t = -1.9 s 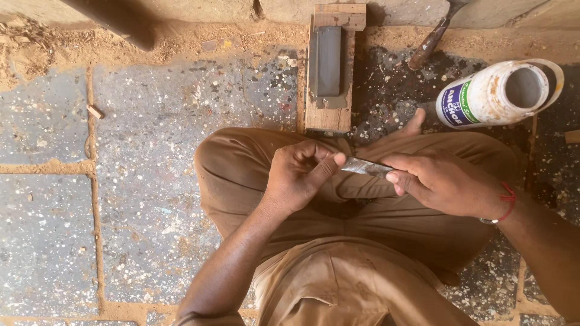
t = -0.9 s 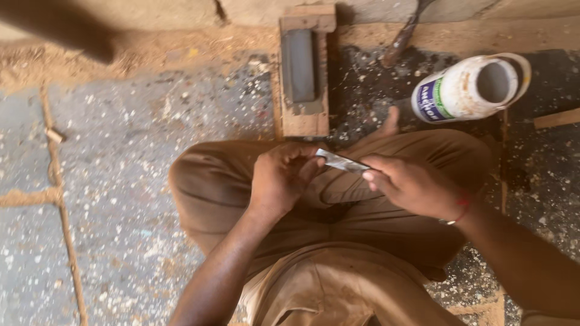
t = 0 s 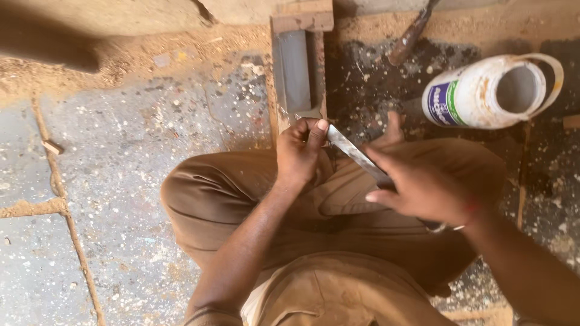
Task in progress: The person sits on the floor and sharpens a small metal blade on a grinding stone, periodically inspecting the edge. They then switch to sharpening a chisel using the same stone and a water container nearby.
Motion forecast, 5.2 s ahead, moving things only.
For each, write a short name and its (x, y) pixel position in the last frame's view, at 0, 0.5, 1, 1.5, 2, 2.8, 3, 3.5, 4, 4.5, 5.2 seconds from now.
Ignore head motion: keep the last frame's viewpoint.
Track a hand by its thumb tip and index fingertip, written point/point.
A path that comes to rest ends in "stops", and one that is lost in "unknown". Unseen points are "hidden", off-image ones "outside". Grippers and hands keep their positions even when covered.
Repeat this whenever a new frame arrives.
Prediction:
narrow chisel with dark handle: (381, 177) (400, 124) (411, 123) (413, 125) (568, 156) outside (561, 127) (372, 71) (377, 77) (372, 86) (376, 35)
left hand: (322, 123)/(323, 130) (316, 88)/(269, 54) (297, 78)/(290, 71) (311, 88)/(273, 77) (450, 90)/(454, 84) (427, 60)/(434, 44) (319, 83)/(313, 48) (326, 131)/(312, 84) (332, 136)/(306, 84) (322, 140)/(299, 69) (323, 119)/(302, 50)
right hand: (380, 184)/(379, 146) (386, 135)/(386, 97) (395, 132)/(398, 93) (397, 132)/(397, 97) (543, 178)/(558, 127) outside (546, 143)/(527, 106) (356, 101)/(317, 71) (341, 88)/(319, 78) (332, 89)/(310, 68) (339, 59)/(317, 39)

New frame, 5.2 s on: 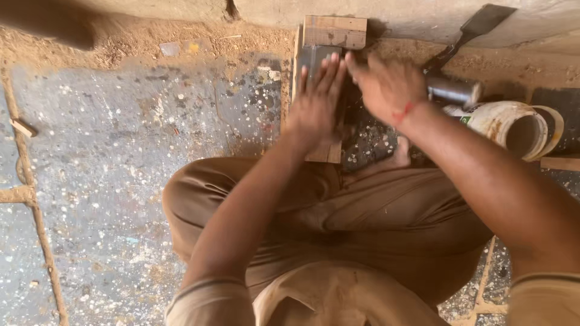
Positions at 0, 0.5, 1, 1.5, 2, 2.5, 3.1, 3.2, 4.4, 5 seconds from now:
narrow chisel with dark handle: (417, 83) (417, 118) (416, 106) (410, 134) (412, 149) (413, 147) (417, 91) (414, 93) (415, 102) (384, 215)
left hand: (351, 152)/(341, 82) (351, 156)/(350, 87) (348, 159)/(342, 97) (341, 181)/(339, 115) (333, 177)/(345, 113) (329, 187)/(338, 121) (343, 155)/(340, 90) (346, 146)/(340, 84) (346, 153)/(349, 86) (352, 213)/(346, 204)
right hand: (373, 96)/(352, 71) (371, 111)/(356, 80) (358, 107)/(363, 92) (364, 128)/(347, 102) (369, 133)/(357, 104) (361, 131)/(357, 105) (368, 98)/(351, 72) (371, 98)/(354, 74) (374, 105)/(357, 78) (374, 225)/(371, 198)

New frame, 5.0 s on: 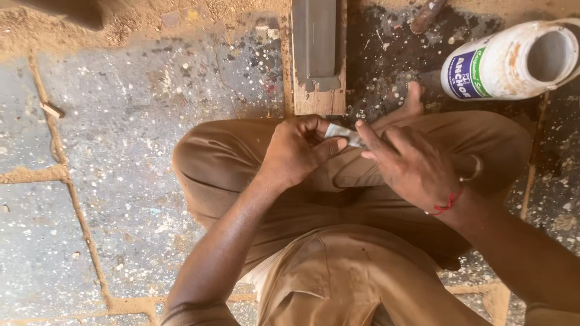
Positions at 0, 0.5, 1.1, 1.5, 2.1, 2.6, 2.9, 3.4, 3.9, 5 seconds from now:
narrow chisel with dark handle: (376, 145) (390, 171) (419, 181) (418, 175) (380, 98) (376, 89) (393, 82) (407, 62) (396, 90) (402, 68)
left hand: (343, 145)/(338, 138) (349, 159)/(345, 162) (343, 170)/(347, 178) (338, 179)/(347, 165) (327, 79)/(314, 74) (321, 81)/(312, 81) (377, 81)/(382, 35) (383, 79)/(379, 56) (394, 90)/(381, 66) (393, 94)/(387, 68)
right hand: (368, 158)/(362, 128) (385, 184)/(382, 152) (401, 196)/(397, 162) (401, 193)/(396, 175) (382, 104)/(362, 98) (368, 101)/(362, 82) (387, 94)/(396, 87) (459, 90)/(456, 51) (427, 89)/(432, 64) (427, 89)/(438, 68)

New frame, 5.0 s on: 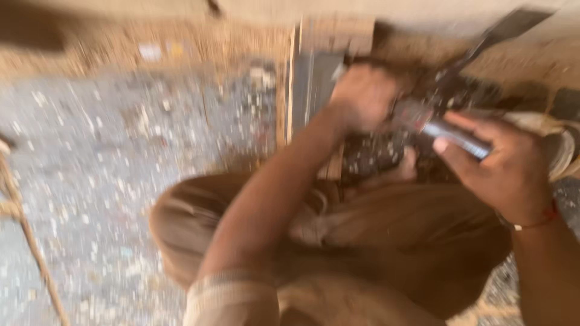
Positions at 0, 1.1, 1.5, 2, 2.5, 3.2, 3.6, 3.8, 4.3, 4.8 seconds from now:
narrow chisel with dark handle: (415, 116) (420, 126) (421, 133) (401, 163) (409, 138) (443, 50) (428, 97) (402, 154) (417, 121) (432, 114)
left hand: (400, 139)/(396, 106) (404, 129)/(396, 101) (399, 139)/(400, 105) (389, 160)/(391, 132) (395, 137)/(387, 115) (416, 79)/(417, 39) (412, 120)/(405, 87) (387, 154)/(391, 125) (396, 125)/(391, 102) (414, 122)/(403, 89)
right hand: (442, 155)/(455, 129) (469, 137)/(457, 110) (450, 179)/(446, 142) (426, 189)/(430, 159) (450, 147)/(438, 118) (481, 88)/(473, 62) (448, 139)/(449, 108) (422, 179)/(426, 149) (463, 141)/(449, 113) (482, 125)/(465, 97)

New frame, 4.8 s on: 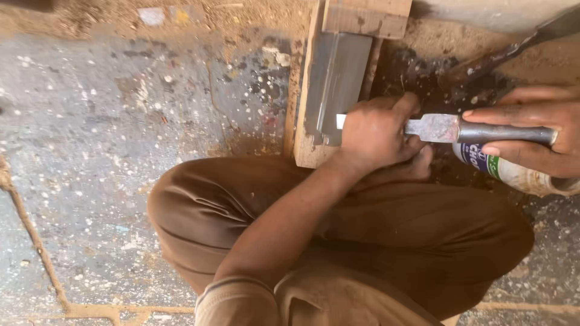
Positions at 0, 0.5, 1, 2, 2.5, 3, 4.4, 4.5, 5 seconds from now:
narrow chisel with dark handle: (444, 129) (432, 147) (429, 147) (425, 95) (419, 103) (409, 127) (414, 105) (423, 71) (406, 263)
left hand: (426, 137)/(418, 102) (417, 146)/(418, 111) (405, 148)/(413, 108) (345, 110)/(350, 69) (360, 150)/(354, 77) (348, 170)/(350, 100) (365, 152)/(364, 81) (365, 123)/(365, 41) (358, 242)/(353, 230)
right hand: (493, 142)/(478, 112) (478, 155)/(470, 123) (461, 163)/(461, 128) (447, 127)/(456, 90) (441, 106)/(439, 83) (423, 135)/(398, 106) (422, 123)/(421, 99) (437, 106)/(436, 71) (420, 282)/(407, 250)

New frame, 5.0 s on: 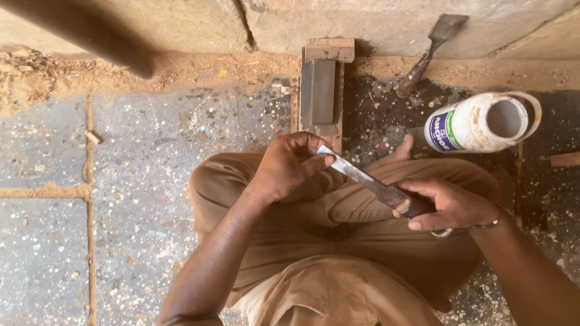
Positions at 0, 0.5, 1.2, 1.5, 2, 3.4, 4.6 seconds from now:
narrow chisel with dark handle: (385, 193) (391, 229) (374, 228) (350, 183) (263, 149) (217, 144) (259, 150)
gray sharpening stone: (323, 91) (323, 91) (323, 91) (323, 91) (323, 91) (515, 102) hidden
left hand: (332, 159)/(328, 154) (322, 184)/(326, 190) (295, 180)/(315, 184) (335, 159)/(351, 167) (241, 125)/(260, 127) (195, 127)/(215, 136) (284, 141)/(281, 137)
right hand: (413, 226)/(396, 203) (429, 262)/(400, 232) (411, 259)/(382, 233) (407, 188)/(397, 177) (479, 123)/(474, 112) (502, 118)/(527, 91) (406, 67)/(405, 68)

